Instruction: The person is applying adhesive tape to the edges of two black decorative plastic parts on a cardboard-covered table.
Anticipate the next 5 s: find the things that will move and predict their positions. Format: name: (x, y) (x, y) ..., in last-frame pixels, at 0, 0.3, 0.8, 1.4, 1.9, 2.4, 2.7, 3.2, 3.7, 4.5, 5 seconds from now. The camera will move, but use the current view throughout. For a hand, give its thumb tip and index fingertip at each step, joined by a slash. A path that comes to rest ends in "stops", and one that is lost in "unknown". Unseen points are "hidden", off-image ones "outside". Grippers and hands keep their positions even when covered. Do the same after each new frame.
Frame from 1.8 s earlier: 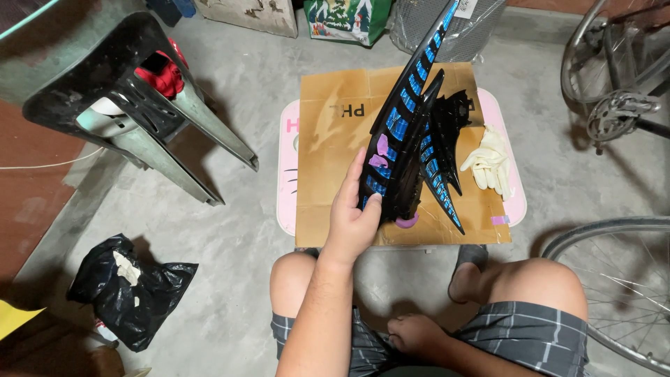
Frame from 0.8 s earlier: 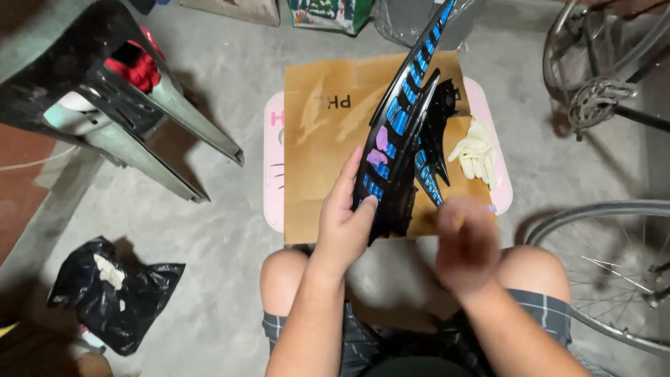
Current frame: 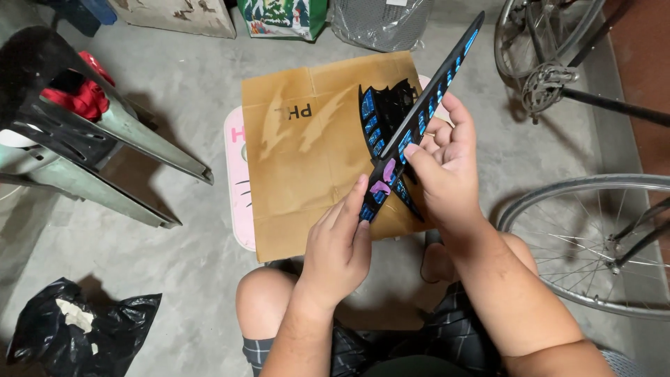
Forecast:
black and blue wing-shaped plastic part: (405, 149) (400, 148) (350, 130) (341, 124) (344, 123) (344, 125) (346, 125) (339, 126) (338, 130) (342, 135) (348, 138)
left hand: (361, 221)/(362, 176) (359, 219)/(359, 172) (340, 204)/(316, 159) (316, 194)/(308, 163) (315, 193)/(310, 162) (315, 194)/(311, 163) (316, 194)/(313, 163) (313, 191)/(308, 163) (315, 196)/(310, 169) (329, 202)/(323, 175) (347, 210)/(335, 179)
right hand: (407, 148)/(443, 94) (401, 157)/(439, 100) (376, 180)/(375, 146) (366, 181)/(359, 155) (375, 181)/(364, 157) (379, 189)/(372, 162) (379, 189)/(374, 161) (375, 190)/(367, 164) (372, 192)/(365, 168) (361, 195)/(352, 171) (360, 196)/(351, 175)

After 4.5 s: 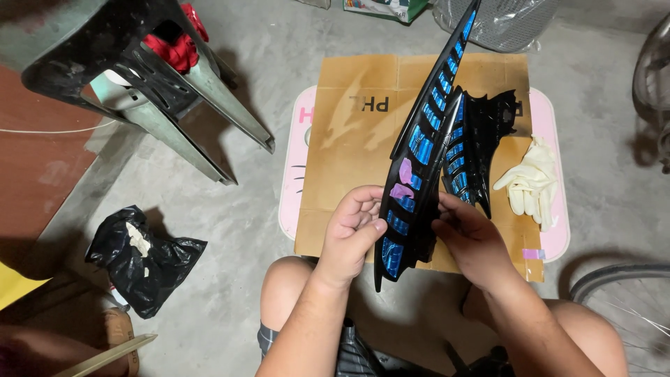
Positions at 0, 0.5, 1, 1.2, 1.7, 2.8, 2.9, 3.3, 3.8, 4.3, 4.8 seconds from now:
black and blue wing-shaped plastic part: (424, 159) (431, 165) (438, 168) (443, 160) (330, 133) (349, 173) stops
purple tape roll: hidden hidden hidden hidden (419, 234) (427, 204) (421, 205) (421, 221) (442, 218) (402, 209) (420, 296)
left hand: (385, 222)/(386, 190) (404, 240)/(398, 202) (402, 235)/(399, 199) (383, 214)/(382, 178) (297, 182)/(289, 154) (364, 183)/(366, 173) (400, 206)/(403, 190) (414, 207)/(430, 200) (450, 228)/(437, 214) (419, 212)/(400, 224) (424, 309)/(412, 299)
right hand: (423, 221)/(420, 190) (421, 222)/(417, 194) (423, 223)/(419, 195) (432, 224)/(434, 203) (430, 236)/(426, 234) (438, 217)/(432, 209) (431, 217)/(423, 211) (441, 221)/(436, 202) (462, 205)/(460, 209) (471, 217)/(469, 218) (435, 310)/(427, 270)

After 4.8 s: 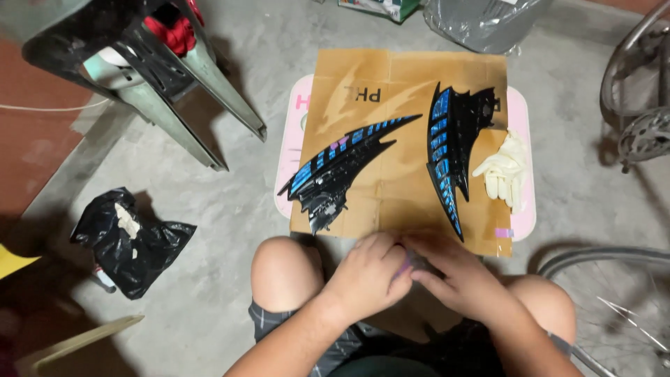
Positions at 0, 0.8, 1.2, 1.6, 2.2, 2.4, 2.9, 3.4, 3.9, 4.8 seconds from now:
black and blue wing-shaped plastic part: (341, 161) (341, 161) (341, 161) (341, 161) (345, 164) (345, 165) (346, 167) (323, 156) (322, 151) (417, 245)
purple tape roll: (404, 263) (393, 301) (397, 234) (401, 213) stops
left hand: (407, 271)/(397, 264) (404, 307)/(390, 300) (405, 237)/(398, 233) (376, 187)/(372, 182) (336, 164)/(319, 159) (335, 167)/(320, 162) (336, 171)/(323, 165) (305, 172)/(292, 157) (308, 179)/(294, 166) (369, 338)/(352, 292)
right hand: (416, 275)/(411, 241) (412, 296)/(413, 303) (441, 324)/(433, 323) (458, 314)/(464, 292) (451, 298)/(449, 290) (448, 298)/(450, 288) (447, 295)/(447, 276) (445, 298)/(448, 293) (460, 291)/(465, 274) (463, 308)/(490, 304)

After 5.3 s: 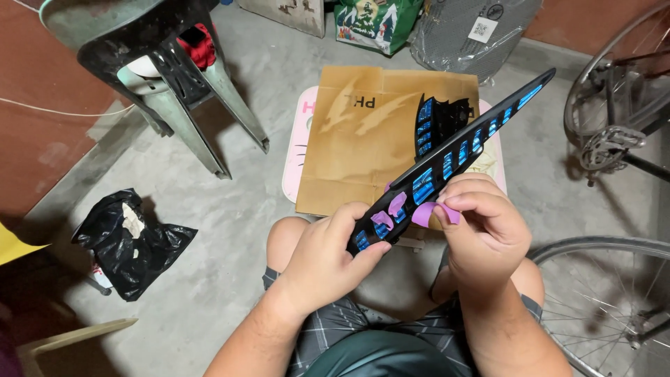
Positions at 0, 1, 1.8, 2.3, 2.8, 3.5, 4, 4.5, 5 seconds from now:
black and blue wing-shaped plastic part: (421, 190) (422, 182) (418, 183) (417, 186) (413, 186) stops
strip of purple tape: (432, 212) (420, 199) (437, 189) (440, 183) (425, 194) (417, 192) stops
right hand: (435, 203)/(451, 206) (426, 195)/(441, 198) (445, 183)/(457, 185) (443, 181)/(467, 180) (429, 179)/(429, 181) (422, 176)/(421, 180) (421, 180)/(419, 182) stops

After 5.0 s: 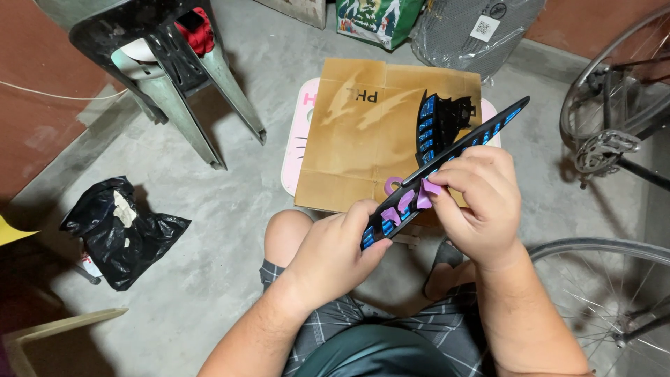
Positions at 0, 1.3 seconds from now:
black and blue wing-shaped plastic part: (422, 180) (422, 195)

